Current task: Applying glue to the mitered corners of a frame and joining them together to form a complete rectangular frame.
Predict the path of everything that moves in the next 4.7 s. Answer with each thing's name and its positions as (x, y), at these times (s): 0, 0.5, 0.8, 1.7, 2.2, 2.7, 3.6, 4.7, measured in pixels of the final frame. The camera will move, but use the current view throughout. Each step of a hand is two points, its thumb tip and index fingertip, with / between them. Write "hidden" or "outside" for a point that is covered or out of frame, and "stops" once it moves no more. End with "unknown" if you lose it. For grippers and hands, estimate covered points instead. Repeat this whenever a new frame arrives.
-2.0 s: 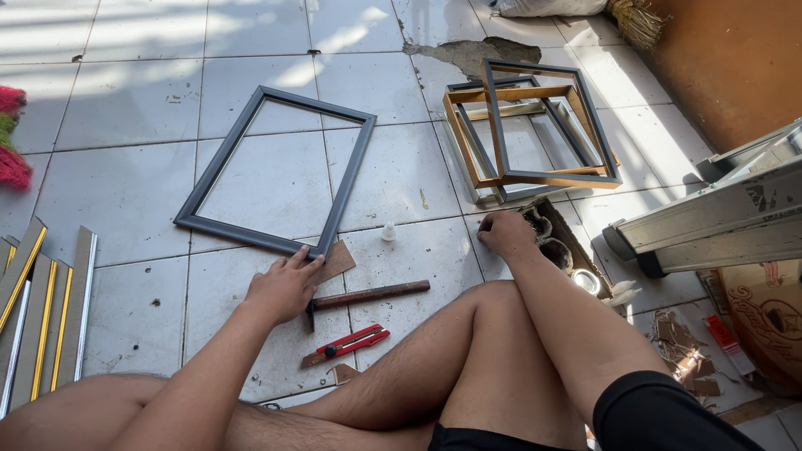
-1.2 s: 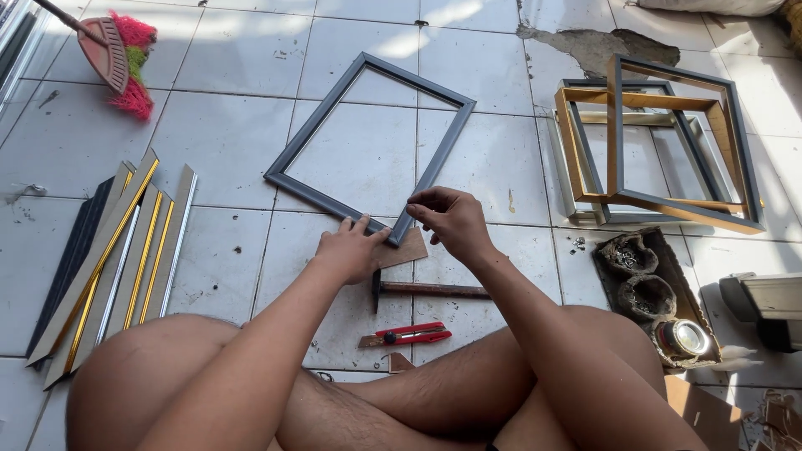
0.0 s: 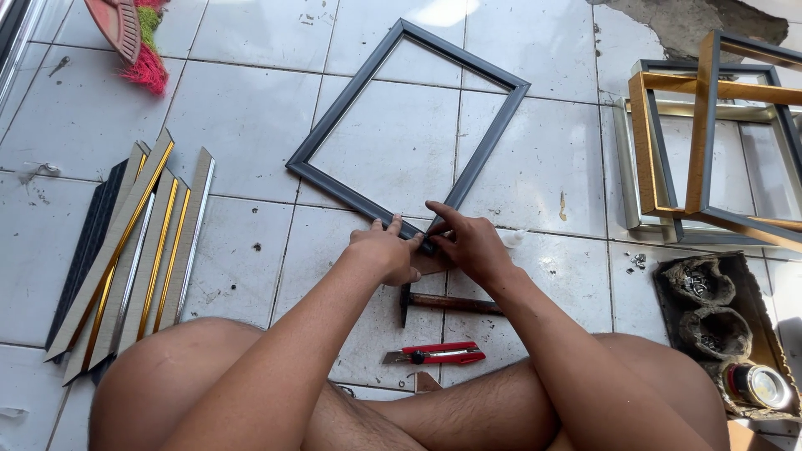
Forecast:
wooden-handled hammer: (456, 303) (462, 307) (492, 291) (485, 277) (484, 264) (479, 279) (481, 273) (507, 299)
left hand: (415, 272)/(417, 239) (414, 272)/(417, 237) (404, 259)/(401, 249) (423, 286)/(432, 255) (428, 291)/(434, 259) (427, 289)/(434, 259) (423, 288)/(434, 258) (416, 277)/(429, 241)
right hand: (437, 240)/(428, 201) (438, 319)/(435, 294) (460, 299)/(464, 282) (459, 260)/(457, 234) (460, 254)/(457, 222) (451, 263)/(446, 245) (456, 257)/(454, 239) (488, 308)/(480, 290)

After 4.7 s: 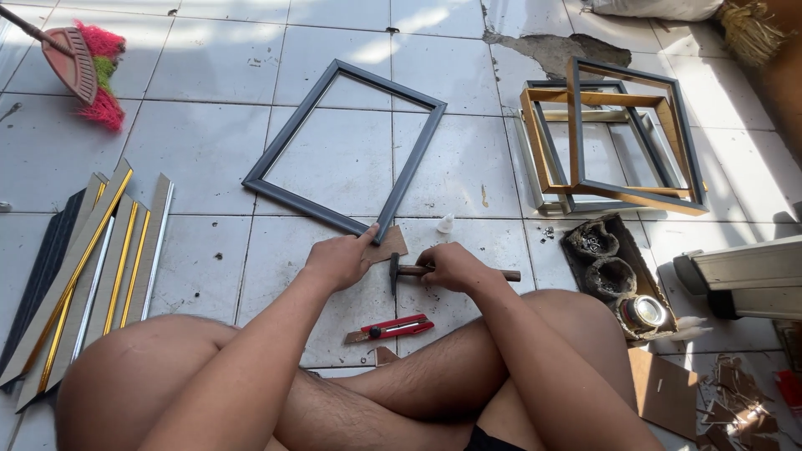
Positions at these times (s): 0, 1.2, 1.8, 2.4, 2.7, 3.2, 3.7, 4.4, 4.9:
wooden-handled hammer: (446, 273) (444, 280) (444, 280) (444, 280) (444, 280) (444, 280) (445, 280) (433, 245) (422, 259)
left hand: (364, 260)/(373, 230) (369, 264)/(362, 221) (368, 265)/(360, 221) (371, 267)/(359, 221) (370, 269)/(359, 222) (371, 270)/(360, 223) (367, 274)/(362, 232) stops
right hand: (428, 278)/(421, 266) (535, 206)/(536, 202) (395, 222)/(393, 218) (384, 233)/(379, 228) (384, 233)/(380, 228) (388, 235)/(383, 223) (418, 284)/(417, 269) (409, 235)/(401, 201) (400, 246)/(388, 224)

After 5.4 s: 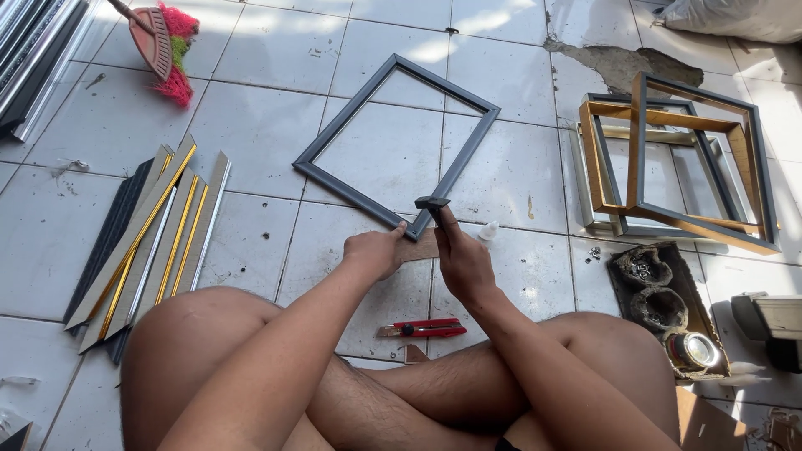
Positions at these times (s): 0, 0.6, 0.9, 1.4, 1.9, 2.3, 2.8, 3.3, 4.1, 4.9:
wooden-handled hammer: (462, 248) (456, 256) (454, 261) (447, 293) stops
left hand: (397, 256)/(398, 231) (397, 257)/(398, 231) (396, 257)/(397, 231) (373, 231)/(374, 193) (407, 216)/(402, 189) (405, 194)/(389, 206) (384, 231)/(408, 213) (392, 236)/(402, 220) (397, 271)/(407, 234) (387, 267)/(409, 235)
right hand: (438, 236)/(435, 207) (433, 241)/(428, 218) (432, 247)/(426, 227) (425, 299)/(429, 288) (403, 247)/(400, 247) (435, 212)/(428, 200) (444, 212)/(447, 205) (430, 262)/(436, 230) (597, 169)/(587, 202) (611, 251)/(604, 245)

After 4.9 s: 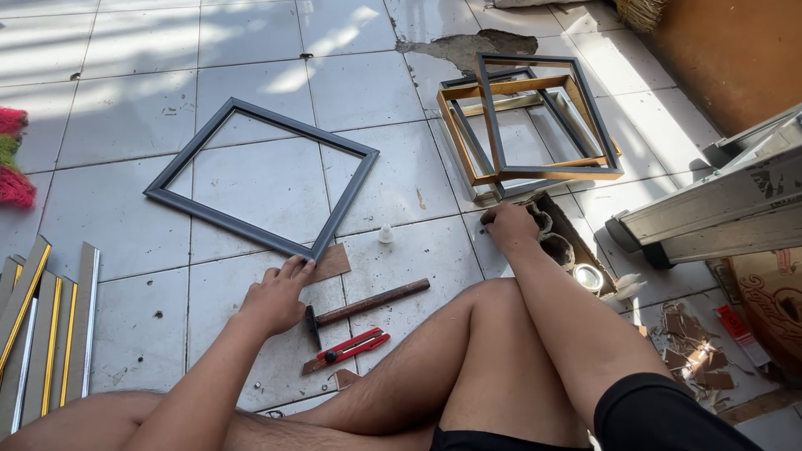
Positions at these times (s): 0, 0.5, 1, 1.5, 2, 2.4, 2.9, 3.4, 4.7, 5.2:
right hand: (493, 225)/(488, 221) (492, 231)/(491, 229) (491, 235)/(490, 229) (488, 235)/(486, 228) (485, 231)/(490, 232) (392, 196)/(392, 194) (308, 254)/(309, 249) (307, 257)/(306, 251) (310, 261)/(310, 253) (303, 258)/(302, 254)

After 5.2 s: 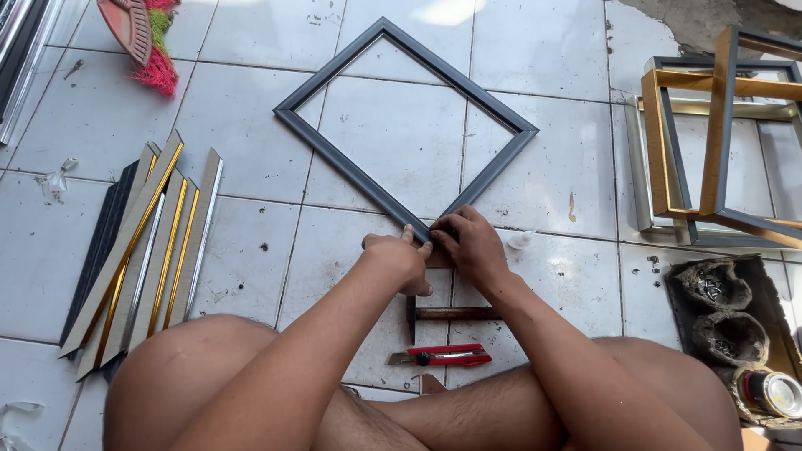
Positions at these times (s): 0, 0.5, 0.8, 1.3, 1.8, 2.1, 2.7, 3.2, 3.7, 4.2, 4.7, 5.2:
wooden-handled hammer: (465, 313) (465, 313) (465, 313) (465, 313) (480, 310) (507, 285) (495, 272) (489, 268) (492, 261) (483, 272) (484, 274) (496, 271)
left hand: (422, 288)/(427, 248) (427, 288)/(430, 247) (428, 288)/(430, 246) (426, 286)/(426, 246) (420, 273)/(418, 238) (410, 279)/(407, 245) (424, 287)/(435, 250) stops
right hand: (437, 234)/(436, 228) (435, 235)/(435, 230) (435, 235)/(433, 228) (436, 237)/(432, 221) (459, 328)/(450, 298) (482, 294)/(485, 277) (469, 266)/(464, 232) (463, 254)/(454, 218) (465, 251)/(463, 215) (455, 254)/(447, 227) (457, 255)/(451, 231) (474, 265)/(475, 256)

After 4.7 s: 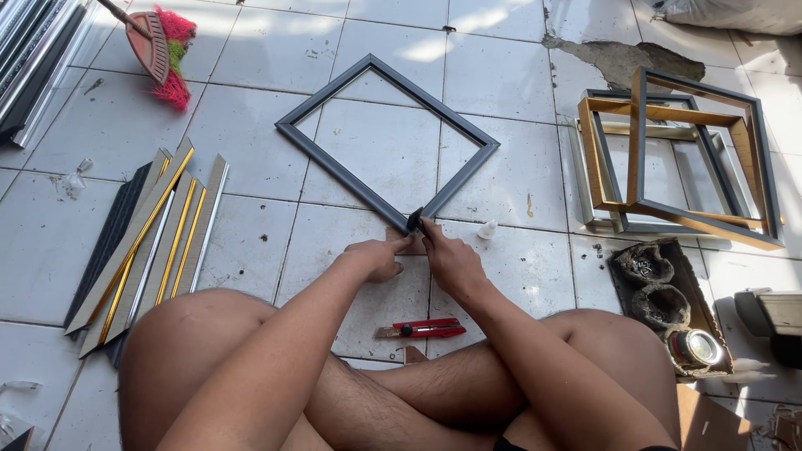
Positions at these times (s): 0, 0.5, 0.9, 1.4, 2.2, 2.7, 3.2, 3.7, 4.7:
wooden-handled hammer: (452, 256) (463, 259) (460, 280) (455, 288) stops
left hand: (401, 267)/(409, 242) (401, 265)/(409, 241) (404, 258)/(408, 226) (395, 261)/(401, 234) (392, 258)/(397, 235) (395, 266)/(393, 225) stops
right hand: (428, 234)/(423, 216) (444, 250)/(445, 244) (451, 282)/(453, 269) (627, 235)/(628, 237) (581, 261)/(580, 258) (458, 215)/(463, 212) (415, 231)/(409, 222) (418, 236)/(406, 203) (432, 253)/(425, 242)

